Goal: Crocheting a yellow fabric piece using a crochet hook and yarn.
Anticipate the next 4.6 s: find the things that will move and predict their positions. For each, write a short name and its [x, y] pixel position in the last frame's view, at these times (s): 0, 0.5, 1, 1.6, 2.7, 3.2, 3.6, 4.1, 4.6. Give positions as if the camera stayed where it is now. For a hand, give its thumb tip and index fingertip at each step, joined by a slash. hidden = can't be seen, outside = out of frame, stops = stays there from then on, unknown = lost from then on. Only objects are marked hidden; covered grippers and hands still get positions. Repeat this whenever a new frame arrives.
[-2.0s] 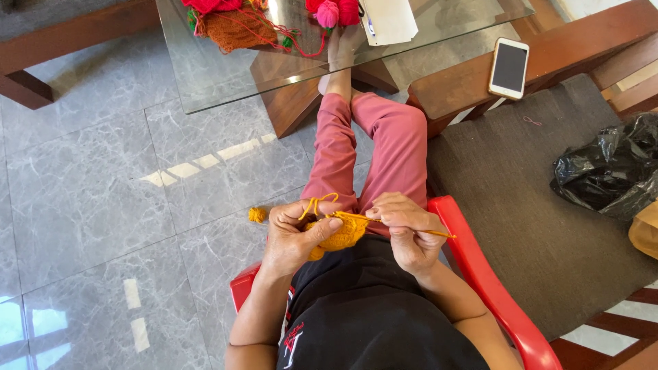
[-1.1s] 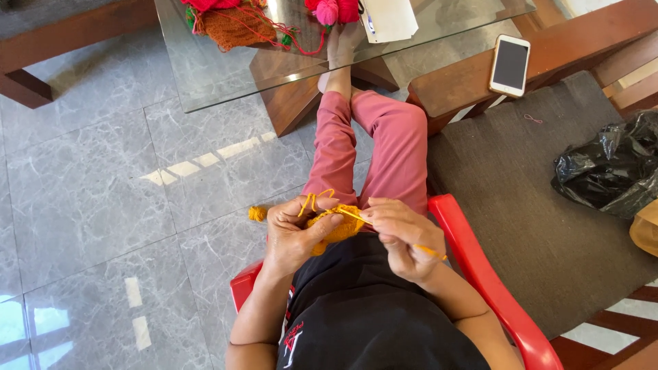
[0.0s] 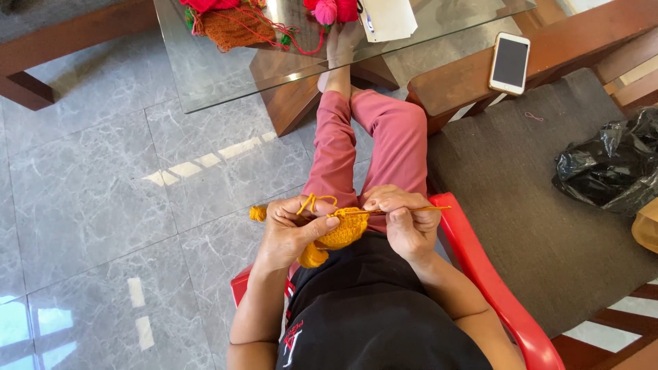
orange crochet hook: [393, 211] [392, 214] [393, 214] [389, 220] [384, 226] [399, 227] [398, 234] [394, 247] [379, 216]
left hand: [335, 221]/[330, 209] [329, 212]/[330, 207] [330, 214]/[331, 206] [331, 216]/[329, 203] [349, 239]/[287, 172] [342, 236]/[294, 163] [339, 236]/[300, 165] [336, 238]/[303, 162] [353, 237]/[296, 165]
right hand: [399, 211]/[385, 209] [394, 217]/[379, 212] [395, 216]/[380, 210] [387, 224]/[372, 216] [363, 233]/[354, 227] [402, 232]/[384, 224] [399, 239]/[386, 229] [395, 257]/[380, 244] [383, 217]/[368, 212]

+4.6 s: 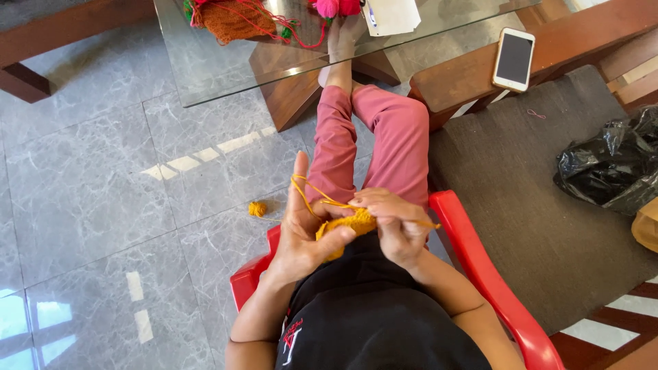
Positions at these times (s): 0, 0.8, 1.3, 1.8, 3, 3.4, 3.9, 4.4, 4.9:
yellow crocheted fabric piece: [347, 227] [347, 231] [349, 242] [344, 235] [346, 229] [338, 234] [340, 229] [333, 242] [349, 221]
orange crochet hook: [382, 214] [374, 225] [372, 223] [394, 238] [387, 219] [371, 231] [387, 230] [390, 233] [378, 208]
left hand: [355, 234]/[298, 160] [352, 229]/[275, 165] [351, 245]/[305, 165] [339, 233]/[306, 164] [348, 228]/[315, 161] [339, 220]/[304, 164] [327, 220]/[312, 173] [318, 236]/[327, 192] [358, 234]/[335, 173]
right hand: [386, 215]/[371, 209] [371, 226]/[363, 221] [374, 230]/[362, 222] [393, 245]/[377, 234] [391, 220]/[372, 215] [353, 235]/[347, 228] [384, 237]/[371, 226] [399, 238]/[380, 232] [384, 206]/[370, 203]

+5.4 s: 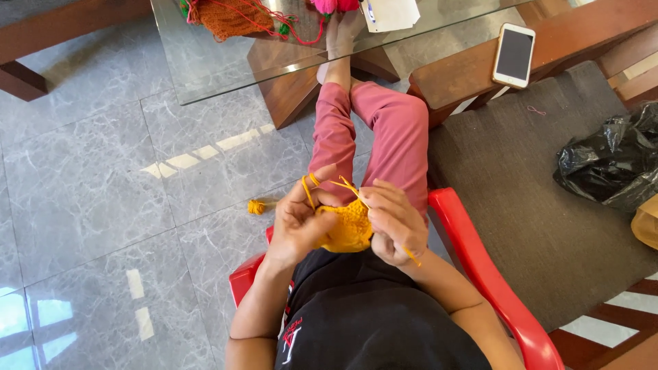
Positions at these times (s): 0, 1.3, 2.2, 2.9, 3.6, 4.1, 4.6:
orange crochet hook: [380, 220] [397, 210] [378, 230] [389, 234] [372, 214] [370, 217] [394, 223]
left hand: [334, 216]/[328, 169] [339, 218]/[333, 178] [337, 204]/[324, 170] [338, 215]/[329, 182] [348, 216]/[307, 159] [350, 226]/[297, 147] [334, 221]/[309, 164]
right hand: [371, 224]/[368, 215] [403, 210]/[387, 208] [367, 235]/[363, 225] [383, 237]/[372, 223] [369, 217]/[355, 210] [372, 224]/[355, 216] [399, 224]/[381, 215]

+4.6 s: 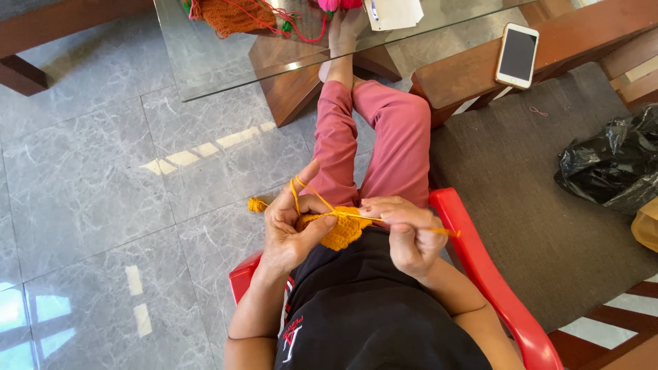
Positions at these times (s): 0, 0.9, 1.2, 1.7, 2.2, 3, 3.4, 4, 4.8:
yellow crocheted fabric piece: [339, 228] [347, 216] [343, 224] [349, 233] [336, 237] [333, 247] [345, 229] [340, 236] [327, 245]
orange crochet hook: [396, 223] [396, 201] [384, 228] [387, 218] [396, 225] [392, 235] [372, 211] [371, 207] [370, 198]
left hand: [335, 221]/[311, 163] [294, 224]/[303, 234] [350, 225]/[285, 160] [342, 221]/[291, 153] [324, 232]/[305, 156] [321, 239]/[333, 171] [347, 223]/[314, 158] [343, 224]/[305, 156] [318, 238]/[310, 164]
right hand: [401, 224]/[383, 215] [411, 192]/[395, 196] [375, 231]/[364, 228] [377, 219]/[366, 214] [396, 230]/[380, 225] [392, 241]/[380, 236] [373, 211]/[363, 207] [377, 205]/[363, 203] [385, 192]/[373, 188]

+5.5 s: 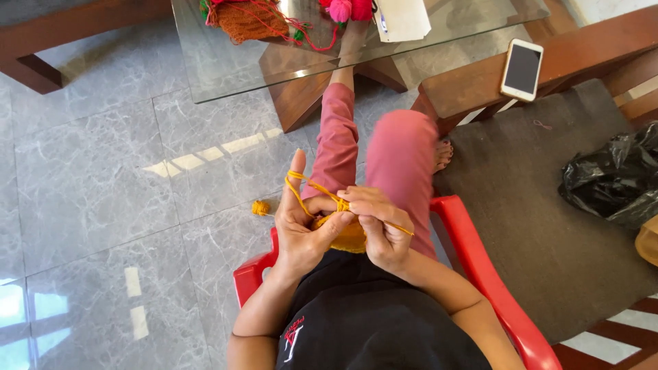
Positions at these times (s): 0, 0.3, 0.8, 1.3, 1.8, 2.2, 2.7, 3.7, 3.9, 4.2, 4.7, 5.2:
yellow crocheted fabric piece: [347, 235] [336, 219] [336, 222] [337, 224] [340, 220] [338, 221] [339, 227] [352, 220] [346, 229] [343, 233] [338, 228] [348, 229]
orange crochet hook: [374, 216] [393, 205] [380, 185] [394, 192] [387, 218] [364, 225] [390, 237] [380, 201] [365, 210] [375, 219] [401, 215] [382, 209]
left hand: [348, 217]/[296, 158] [325, 208]/[294, 151] [332, 216]/[303, 152] [337, 214]/[314, 155] [331, 206]/[316, 168] [340, 205]/[301, 160] [341, 213]/[317, 158] [358, 223]/[299, 150] [345, 211]/[287, 159] [351, 220]/[302, 153] [337, 215]/[312, 159] [350, 217]/[327, 161]
right hand: [360, 213]/[351, 207] [390, 203]/[376, 200] [396, 177]/[380, 179] [403, 186]/[386, 188] [377, 217]/[368, 209] [352, 233]/[351, 222] [383, 248]/[377, 232] [389, 202]/[372, 198] [353, 212]/[348, 205] [356, 222]/[350, 213] [401, 216]/[384, 210] [387, 210]/[374, 205]

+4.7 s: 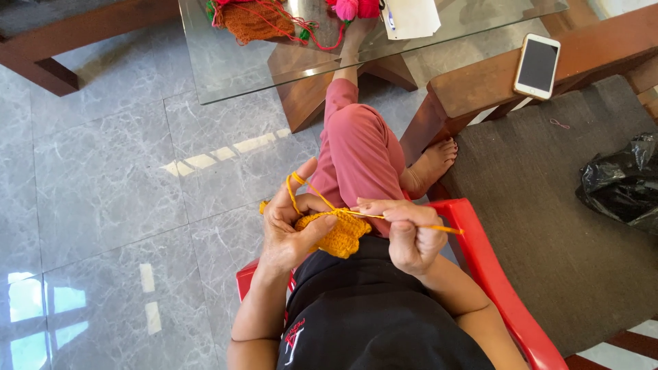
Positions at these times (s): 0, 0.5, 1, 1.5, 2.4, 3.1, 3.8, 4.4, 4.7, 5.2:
yellow crocheted fabric piece: [337, 233] [347, 234] [348, 228] [350, 236] [335, 239] [331, 246] [344, 241] [334, 243] [335, 243] [332, 248]
orange crochet hook: [401, 221] [383, 214] [384, 210] [378, 216] [398, 228] [393, 240] [398, 219] [399, 234] [399, 225] [399, 231]
left hand: [337, 219]/[311, 163] [350, 222]/[326, 164] [349, 218]/[293, 156] [352, 224]/[307, 160] [337, 228]/[328, 170] [325, 237]/[342, 185] [357, 231]/[337, 170] [334, 231]/[332, 179] [339, 233]/[340, 185] [322, 243]/[343, 197]
right hand: [401, 223]/[384, 216] [387, 216]/[374, 210] [393, 210]/[378, 207] [377, 225]/[367, 215] [396, 231]/[381, 223] [391, 250]/[378, 243] [403, 220]/[387, 215] [401, 242]/[387, 238] [407, 230]/[391, 227] [401, 237]/[388, 235]

